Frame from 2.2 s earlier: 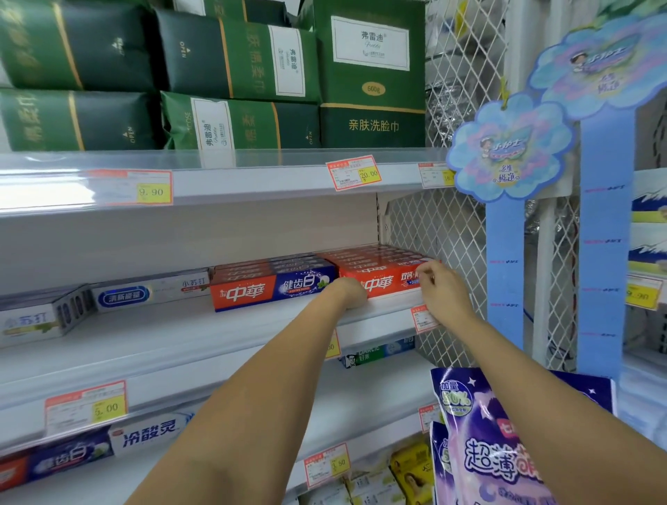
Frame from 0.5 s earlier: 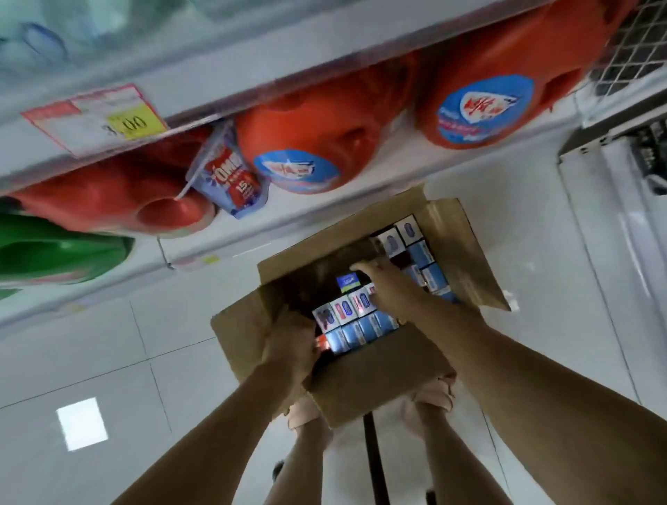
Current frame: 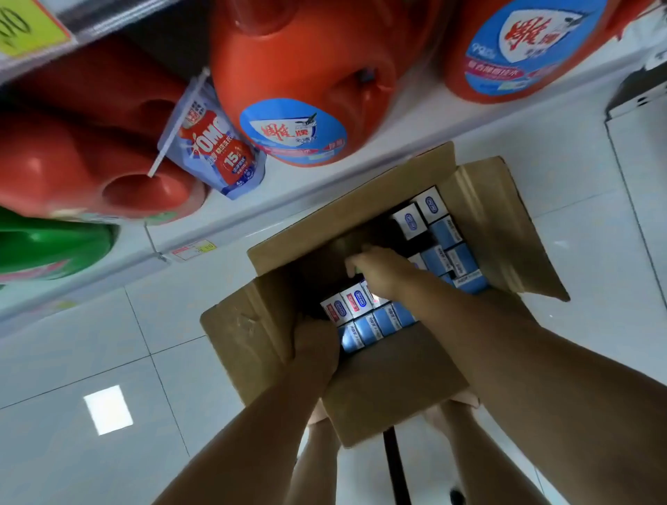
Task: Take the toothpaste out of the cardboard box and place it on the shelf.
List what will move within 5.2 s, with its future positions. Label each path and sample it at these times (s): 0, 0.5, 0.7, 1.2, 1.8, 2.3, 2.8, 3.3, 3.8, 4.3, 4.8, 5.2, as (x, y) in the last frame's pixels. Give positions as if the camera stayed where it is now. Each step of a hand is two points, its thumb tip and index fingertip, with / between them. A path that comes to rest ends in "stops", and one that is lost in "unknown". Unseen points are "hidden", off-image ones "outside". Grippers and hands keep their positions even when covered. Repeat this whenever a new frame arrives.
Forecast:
red and blue Zhonghua toothpaste box: (334, 343) (336, 353) (312, 369) hidden hidden hidden hidden hidden hidden hidden hidden hidden
blue and green Crest toothpaste box: (371, 265) (385, 264) (429, 267) hidden hidden hidden hidden hidden hidden hidden hidden hidden
left hand: (324, 330)/(321, 327) (345, 357)/(336, 350) (284, 378)/(272, 356) unknown
right hand: (373, 272)/(355, 267) (418, 275)/(400, 263) (515, 267)/(504, 243) unknown

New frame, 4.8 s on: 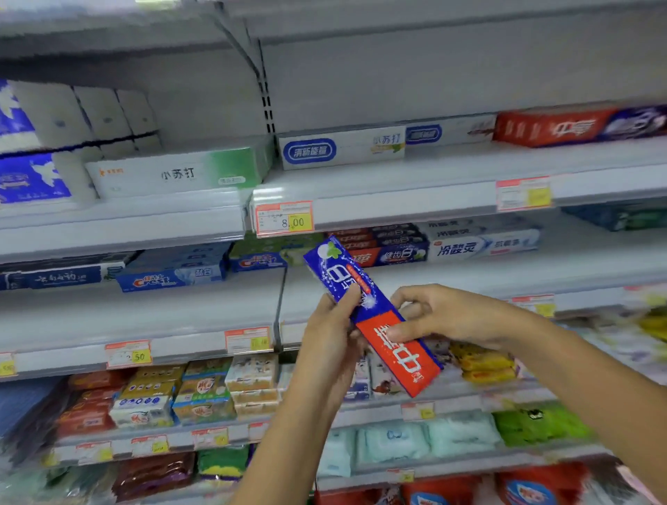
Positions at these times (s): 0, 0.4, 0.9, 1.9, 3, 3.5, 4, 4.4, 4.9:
red and blue Zhonghua toothpaste box: (372, 315) (661, 217) outside outside (406, 268) (382, 267) (385, 264) (417, 265) hidden
left hand: (359, 287)/(368, 282) (654, 299)/(624, 282) outside outside (373, 280)/(359, 260) (352, 276)/(338, 266) (362, 273)/(347, 268) (429, 299)/(419, 288) outside
right hand: (385, 334)/(388, 322) outside/(612, 240) outside outside (522, 280)/(518, 274) (526, 281)/(520, 273) (527, 280)/(522, 272) (520, 303)/(530, 308) outside

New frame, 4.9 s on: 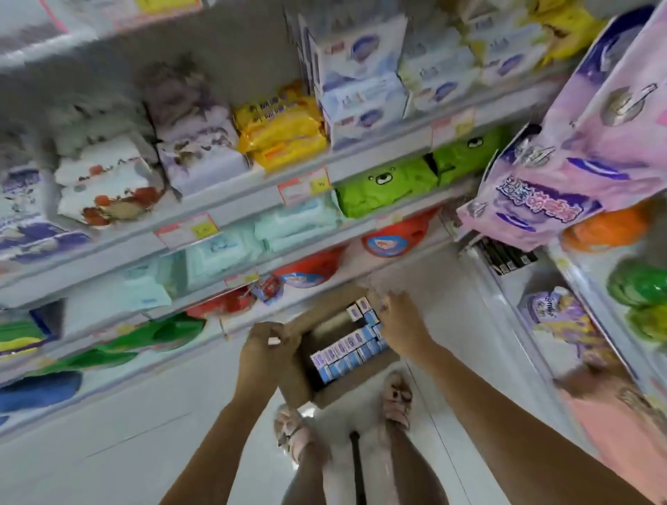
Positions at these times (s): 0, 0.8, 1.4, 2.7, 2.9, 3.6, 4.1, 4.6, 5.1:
bunch of white and blue baking soda toothpaste boxes: (321, 362) (327, 358) (325, 353) (325, 354) (325, 354) (312, 340) (330, 323) (314, 326) (293, 349)
left hand: (295, 341)/(286, 342) (335, 362)/(320, 346) (331, 352)/(322, 338) (328, 359)/(325, 338) (330, 360)/(321, 339) (311, 350)/(299, 334) (305, 340)/(291, 311) (305, 331)/(309, 312) (216, 318)/(245, 324)
right hand: (386, 323)/(382, 311) (368, 357)/(369, 333) (358, 359)/(363, 335) (358, 360)/(362, 335) (358, 359)/(361, 335) (354, 335)/(358, 340) (362, 310)/(354, 312) (365, 349)/(348, 322) (347, 412)/(314, 368)

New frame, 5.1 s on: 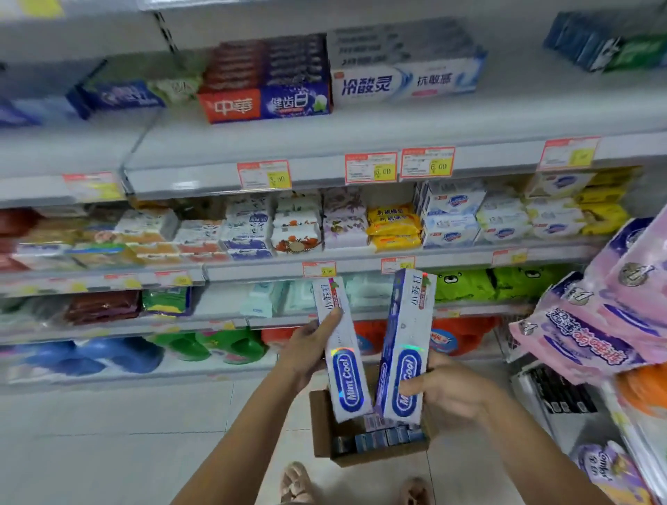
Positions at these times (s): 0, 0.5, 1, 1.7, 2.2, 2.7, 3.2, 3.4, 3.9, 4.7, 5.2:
bunch of white and blue baking soda toothpaste boxes: (375, 349) (335, 327) (350, 292) (300, 277) (304, 280) (304, 272) (317, 43) outside outside outside outside
left hand: (341, 315)/(347, 329) (323, 278)/(320, 302) (329, 248)/(353, 265) (287, 236)/(316, 241) (282, 234)/(303, 245) (288, 229)/(304, 236) (292, 191)/outside unknown
right hand: (398, 397)/(383, 365) (351, 334)/(341, 320) (332, 305)/(342, 283) (316, 289)/(309, 246) (320, 295)/(313, 258) (294, 298)/(302, 249) (241, 169)/(258, 105) outside outside outside outside

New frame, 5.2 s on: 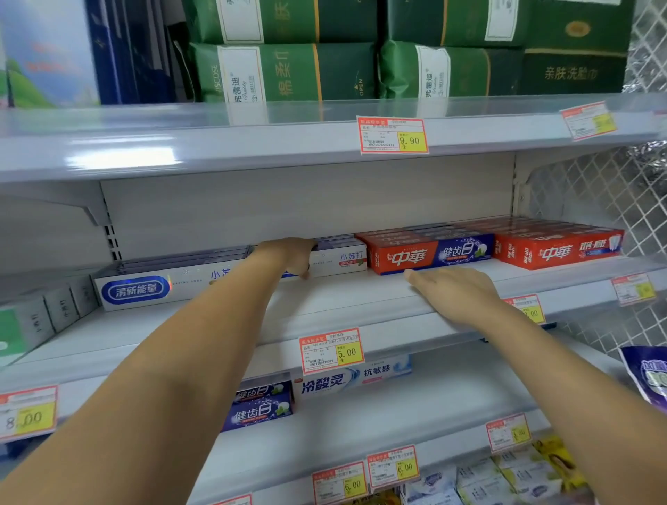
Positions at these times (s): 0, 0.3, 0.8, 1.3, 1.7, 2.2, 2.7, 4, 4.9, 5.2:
bunch of white and blue baking soda toothpaste boxes: (323, 258) (320, 259) (304, 252) stops
left hand: (304, 275)/(312, 251) (299, 272)/(307, 259) (373, 325)/(364, 364) outside outside outside outside outside outside outside
right hand: (409, 268)/(419, 277) (420, 271)/(418, 269) (423, 266)/(429, 289) outside outside outside outside outside outside outside

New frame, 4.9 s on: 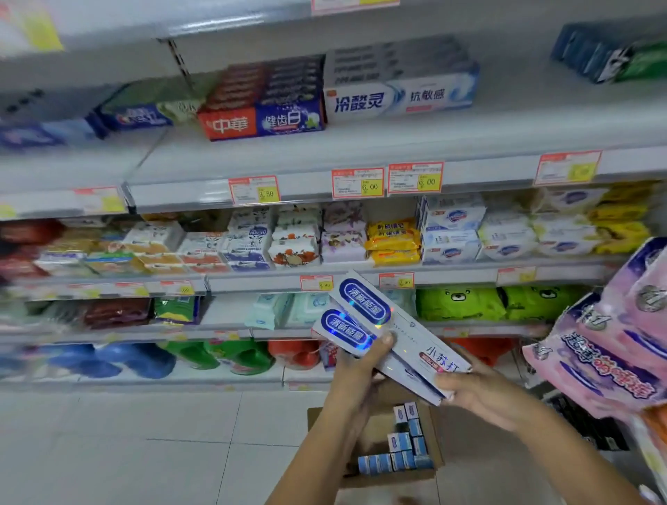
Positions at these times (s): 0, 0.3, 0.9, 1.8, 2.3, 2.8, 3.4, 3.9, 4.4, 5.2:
bunch of white and blue baking soda toothpaste boxes: (391, 338) (403, 299) (403, 54) outside outside outside outside outside outside hidden
left hand: (399, 339)/(385, 329) (405, 307)/(394, 292) (386, 39)/(387, 50) outside outside outside outside outside outside (366, 336)/(349, 340)
right hand: (437, 399)/(418, 353) (462, 355)/(438, 304) (544, 35)/(499, 30) outside outside outside outside outside outside (446, 356)/(433, 346)

